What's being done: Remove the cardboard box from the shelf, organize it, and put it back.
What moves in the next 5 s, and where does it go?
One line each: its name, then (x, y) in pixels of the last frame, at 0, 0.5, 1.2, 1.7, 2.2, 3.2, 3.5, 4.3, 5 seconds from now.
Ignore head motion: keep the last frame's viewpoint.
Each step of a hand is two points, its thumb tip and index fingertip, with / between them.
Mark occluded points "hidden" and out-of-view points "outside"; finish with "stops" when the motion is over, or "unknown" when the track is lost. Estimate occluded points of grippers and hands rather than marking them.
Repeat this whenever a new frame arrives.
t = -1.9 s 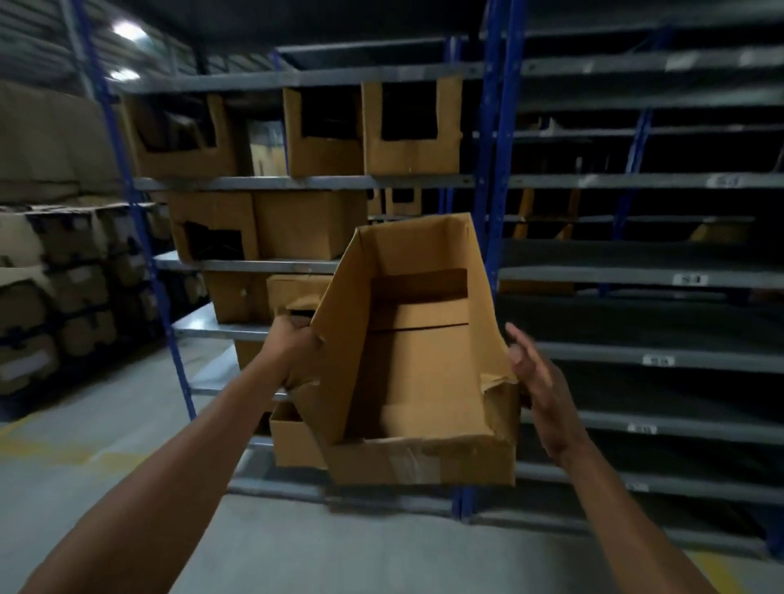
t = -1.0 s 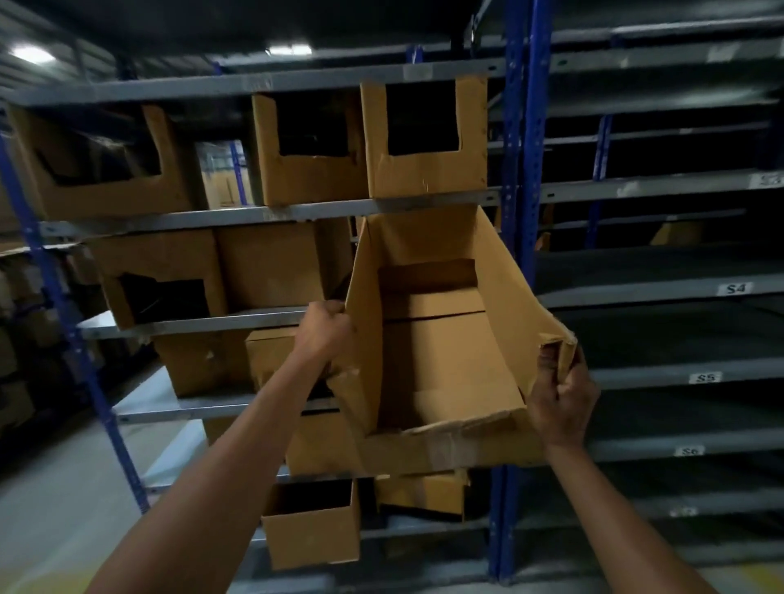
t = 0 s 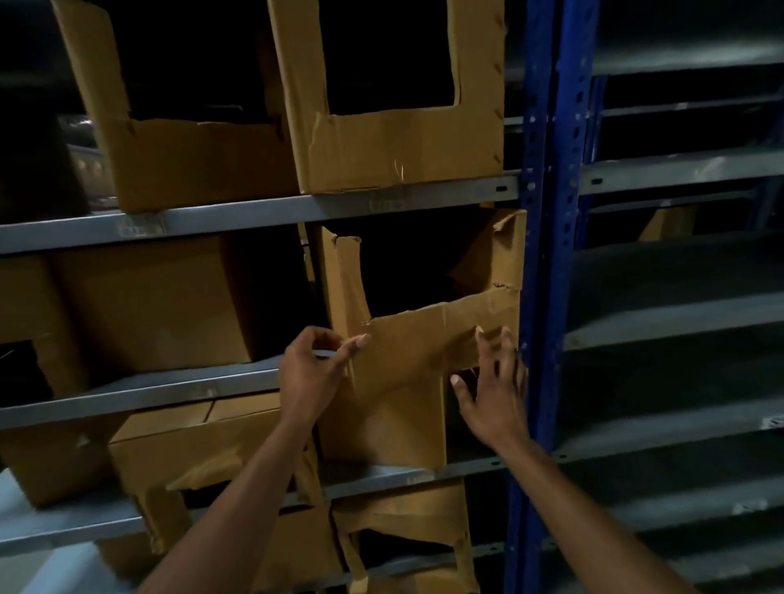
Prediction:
cardboard box with cut-out front: (423, 300) (419, 289) (384, 291) stops
long cardboard box with cut-out front: (153, 306) (153, 306) (153, 306) (153, 306) (153, 306) (16, 353) outside hidden hidden
left hand: (363, 343)/(340, 337) (372, 360)/(352, 351) (135, 403)/(141, 391) (87, 352)/(75, 319) (42, 372)/(67, 335) outside outside unknown
right hand: (454, 376)/(485, 331) (449, 383)/(479, 338) (277, 400)/(277, 385) (198, 352)/(213, 322) (218, 333)/(247, 304) (65, 238)/(113, 267) (50, 300)/(87, 328) unknown

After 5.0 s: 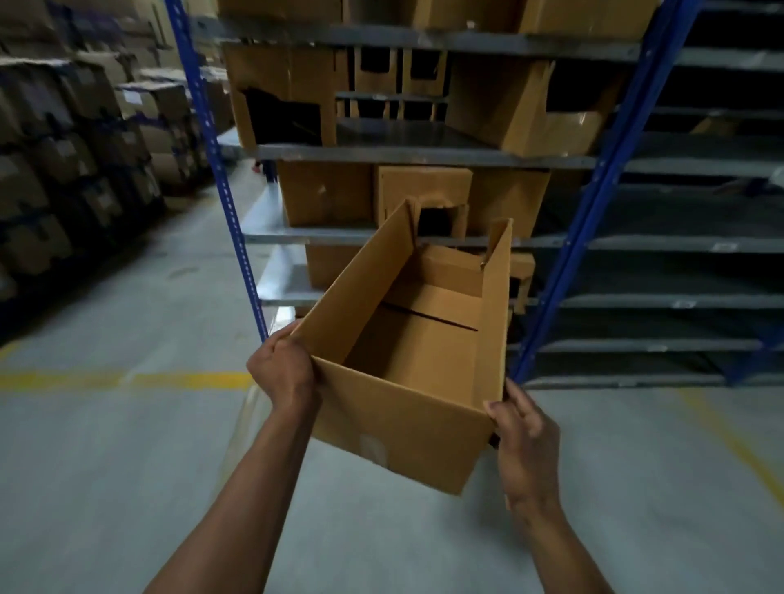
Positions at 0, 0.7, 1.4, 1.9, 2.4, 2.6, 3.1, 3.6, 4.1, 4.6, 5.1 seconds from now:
long cardboard box with cut-out front: (410, 343) (472, 422) (476, 409) (463, 381) (442, 383) (466, 350) (508, 197) (490, 172) (447, 179) (445, 137) (443, 126)
left hand: (298, 339)/(305, 315) (367, 334)/(377, 327) (325, 356)/(323, 358) (408, 428)/(384, 401) (364, 387)/(362, 370) (406, 317)/(392, 289) (468, 282)/(418, 245) (463, 176)/(404, 168) (413, 189)/(375, 181) (398, 111)/(371, 111) (411, 116)/(394, 88)
right hand: (486, 392)/(494, 371) (463, 357)/(464, 308) (506, 323)/(506, 322) (516, 306)/(523, 308) (525, 415)/(513, 401) (548, 369)/(536, 358) (628, 175)/(622, 167) (585, 104)/(576, 98) (515, 128)/(507, 122) (558, 81)/(554, 72) (483, 112)/(519, 77)

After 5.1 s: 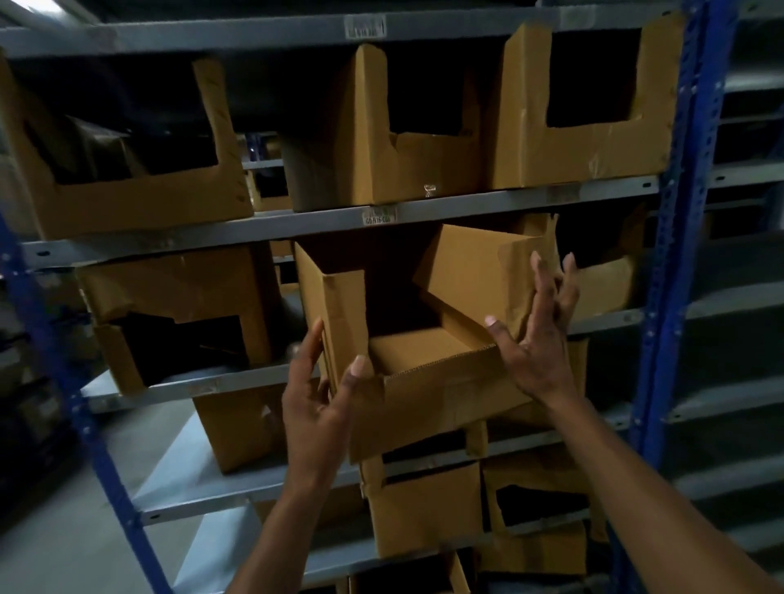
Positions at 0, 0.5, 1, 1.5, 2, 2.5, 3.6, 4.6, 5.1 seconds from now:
long cardboard box with cut-out front: (423, 337) (401, 297) (397, 288) (389, 284) stops
torn taped cardboard box: (178, 318) (178, 318) (178, 318) (178, 318) (178, 318) (178, 318) (182, 310) outside hidden
left hand: (359, 362)/(320, 317) (359, 358)/(331, 332) (354, 356)/(337, 345) (355, 369)/(335, 347) (284, 417)/(273, 396) (62, 400)/(56, 381) (119, 364)/(116, 378) outside unknown
right hand: (486, 316)/(535, 257) (432, 316)/(466, 282) (432, 325)/(478, 298) (440, 334)/(473, 305) (377, 353)/(386, 328) (215, 373)/(226, 348) (234, 343)/(249, 339) (152, 556)/(159, 552) unknown

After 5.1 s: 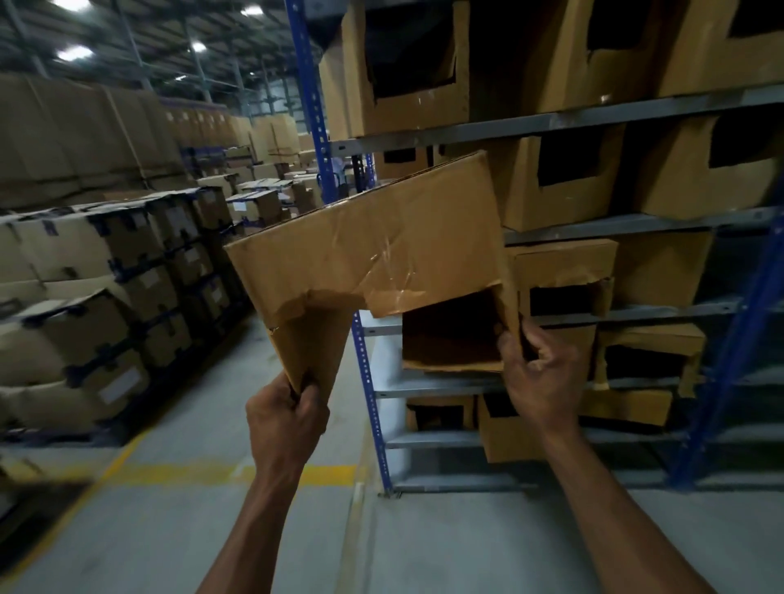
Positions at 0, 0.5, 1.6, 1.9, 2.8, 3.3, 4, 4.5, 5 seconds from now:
torn taped cardboard box: (386, 269) (284, 546) outside outside (426, 529) (442, 295) (466, 257) (455, 220) (441, 225)
left hand: (311, 383)/(319, 404) outside outside outside outside/(296, 588) (258, 247)/(268, 225) (386, 218)/(358, 191) (367, 154)/(348, 125) (344, 170)/(329, 144)
right hand: (506, 333)/(497, 336) outside/(484, 572) outside outside outside/(617, 592) (591, 313)/(569, 353) (561, 225)/(559, 225) (532, 184)/(536, 170) (504, 204)/(503, 196)

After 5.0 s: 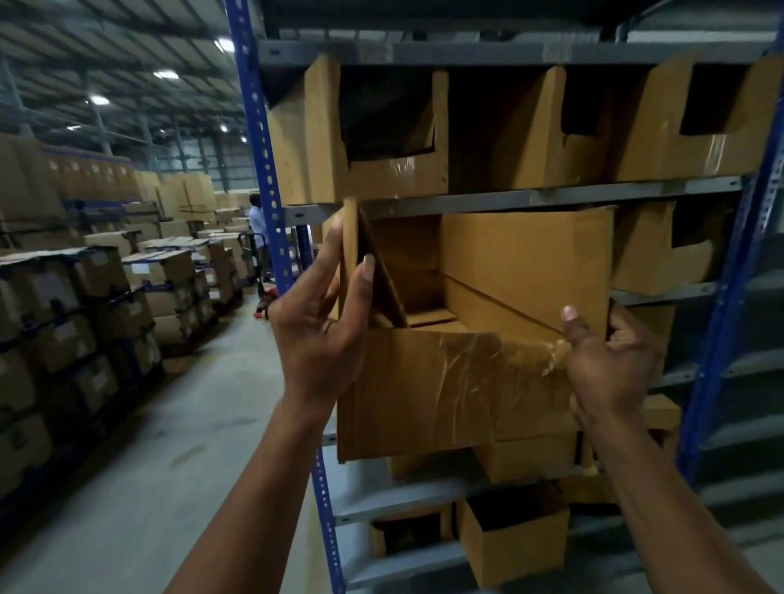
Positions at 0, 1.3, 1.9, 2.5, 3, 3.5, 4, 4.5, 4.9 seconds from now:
torn taped cardboard box: (466, 325) (407, 281) stops
cardboard box with rounded cut-out: outside outside outside (401, 369) (396, 369) (397, 368) (404, 375) (406, 426) (413, 520)
left hand: (359, 263)/(329, 221) (381, 385)/(343, 351) (404, 404)/(382, 387) (397, 417)/(381, 387) (377, 422)/(363, 396) (367, 407)/(352, 388) (361, 357)/(344, 369) (345, 446)/(326, 460) outside
right hand: (571, 305)/(571, 295) (432, 352)/(460, 329) (445, 384)/(453, 378) (441, 385)/(446, 391) (441, 392)/(444, 387) (442, 392)/(444, 379) (456, 341)/(465, 348) (481, 435)/(482, 424) outside/(532, 568)

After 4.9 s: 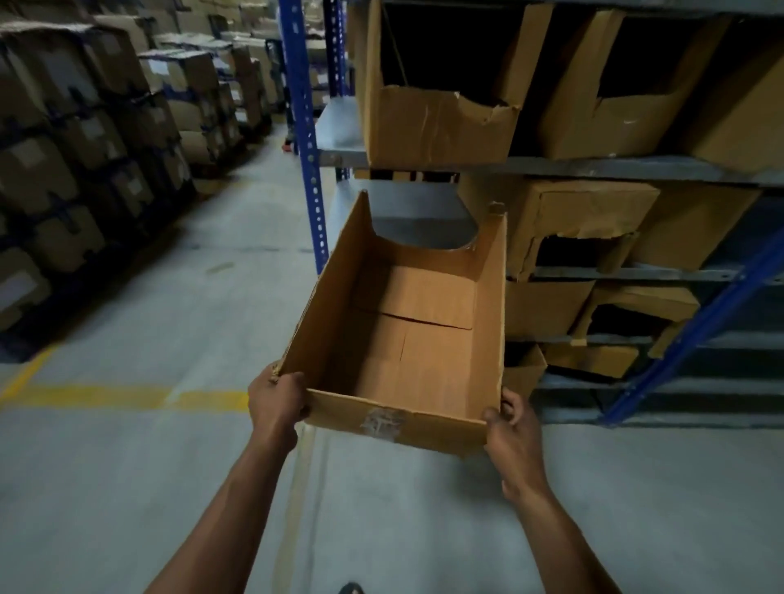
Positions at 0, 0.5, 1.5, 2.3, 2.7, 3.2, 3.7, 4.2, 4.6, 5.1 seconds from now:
cardboard box with rounded cut-out: (398, 331) (447, 588) outside (365, 439) (418, 320) (401, 272) (414, 259) (404, 249) (401, 234) (392, 231)
left hand: (298, 380)/(299, 376) (263, 518)/(272, 536) outside (233, 487)/(259, 467) (317, 348)/(333, 346) (312, 293)/(327, 287) (345, 259)/(341, 229) (349, 271)/(335, 267) (353, 241)/(339, 264) (376, 325)/(372, 333)
right hand: (485, 407)/(495, 386) outside (499, 501)/(501, 493) (484, 502)/(499, 461) (515, 370)/(535, 331) (489, 338)/(507, 297) (496, 257)/(512, 243) (449, 285)/(486, 256) (435, 274)/(469, 244) (435, 319)/(435, 309)

